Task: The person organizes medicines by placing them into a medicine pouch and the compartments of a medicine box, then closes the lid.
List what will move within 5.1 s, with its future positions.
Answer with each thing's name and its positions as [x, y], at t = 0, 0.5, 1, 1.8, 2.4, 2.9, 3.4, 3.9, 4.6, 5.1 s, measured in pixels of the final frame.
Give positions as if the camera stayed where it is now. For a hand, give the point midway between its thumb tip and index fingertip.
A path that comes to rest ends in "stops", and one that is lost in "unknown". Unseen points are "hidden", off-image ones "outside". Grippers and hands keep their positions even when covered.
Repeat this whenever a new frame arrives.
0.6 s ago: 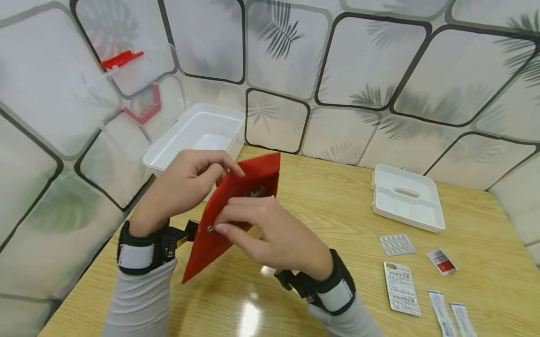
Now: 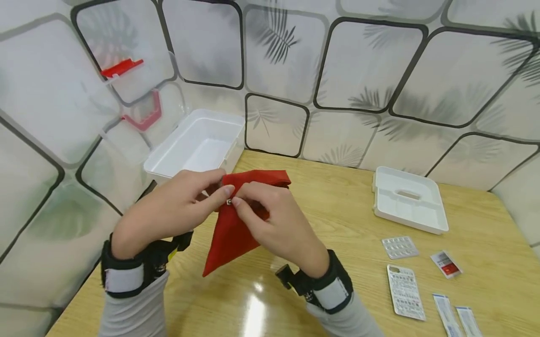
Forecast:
red zipper pouch: [239, 217] [249, 210] [246, 199] [250, 197] [259, 206] [265, 198] [228, 145] [184, 123] [203, 125] [204, 151]
left hand: [232, 197] [237, 192] [228, 184] [219, 182] [234, 190] [244, 205] [191, 142] [153, 123] [179, 117] [190, 148]
right hand: [235, 204] [250, 193] [273, 178] [304, 170] [313, 166] [315, 164] [305, 155] [292, 163] [294, 167] [287, 171]

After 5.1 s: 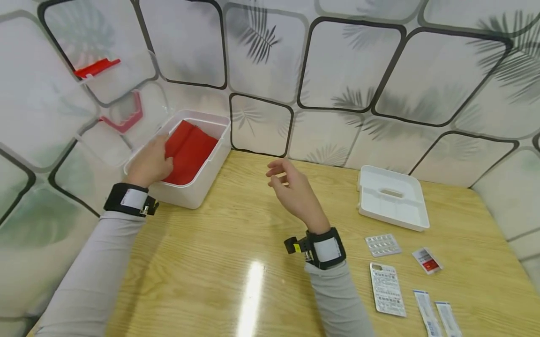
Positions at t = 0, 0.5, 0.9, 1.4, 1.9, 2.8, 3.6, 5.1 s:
white compartment tray: [392, 197] [392, 197] [392, 197] [392, 197] [392, 197] [392, 197] [317, 205] [283, 222]
left hand: [172, 150] [184, 170] [205, 143] [240, 148] [323, 193] [361, 212] [287, 225] [256, 197]
right hand: [270, 172] [261, 181] [266, 177] [285, 168] [390, 183] [434, 194] [396, 198] [378, 245]

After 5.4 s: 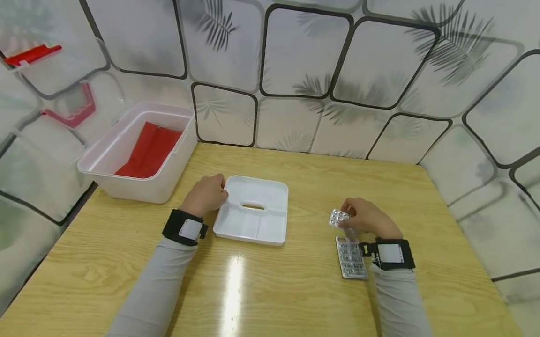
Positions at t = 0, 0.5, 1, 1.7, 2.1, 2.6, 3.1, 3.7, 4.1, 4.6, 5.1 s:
large printed blister pack: [351, 257] [351, 257] [350, 255] [314, 207] [284, 182] [256, 190] stops
small silver blister pack: [342, 219] [341, 217] [337, 215] [337, 215] [337, 215] [337, 215] [337, 215] [337, 215] [338, 216] [333, 212] [302, 207]
right hand: [340, 218] [345, 222] [341, 239] [320, 198] [295, 177] [268, 183] [270, 184] [318, 195] [340, 214] [336, 213] [296, 202]

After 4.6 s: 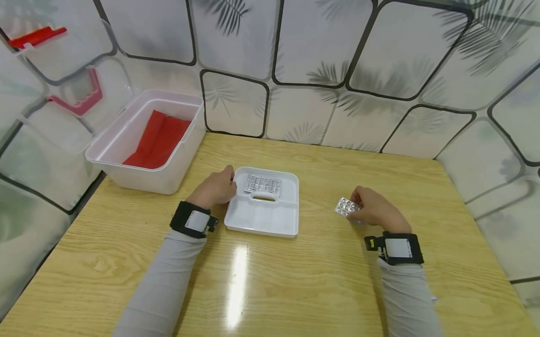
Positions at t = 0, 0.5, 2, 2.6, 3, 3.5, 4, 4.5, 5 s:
small silver blister pack: [348, 209] [316, 204] [287, 218] stops
small red and white sachet: [399, 226] [399, 226] [399, 226] [399, 226] [398, 226] [390, 226] [362, 207] [312, 203] [268, 212]
right hand: [349, 209] [308, 197] [361, 190] [408, 215] [401, 222] [392, 223] [359, 200] [314, 195] [275, 211]

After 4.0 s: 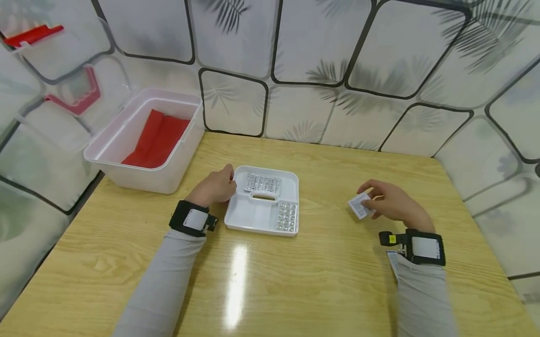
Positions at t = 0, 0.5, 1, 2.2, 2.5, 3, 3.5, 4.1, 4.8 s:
small red and white sachet: [362, 205] [312, 202] [268, 211] [247, 217] stops
white and blue wrapped bandage: [393, 265] [393, 265] [393, 265] [393, 265] [393, 265] [393, 265] [393, 265] [378, 264] [292, 219]
right hand: [359, 198] [313, 194] [275, 210] [254, 223] [262, 217] [295, 198] [377, 241] [371, 252] [292, 210]

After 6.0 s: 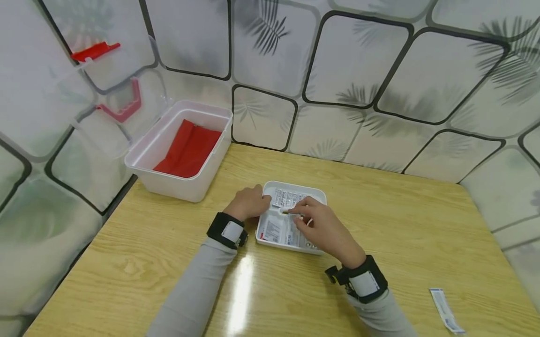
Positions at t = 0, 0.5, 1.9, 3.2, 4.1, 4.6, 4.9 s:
white and blue wrapped bandage: [446, 311] [446, 311] [443, 316] [329, 235] [293, 228] stops
right hand: [290, 216] [317, 223] [436, 294] [328, 221] [292, 218] [297, 210] [327, 197]

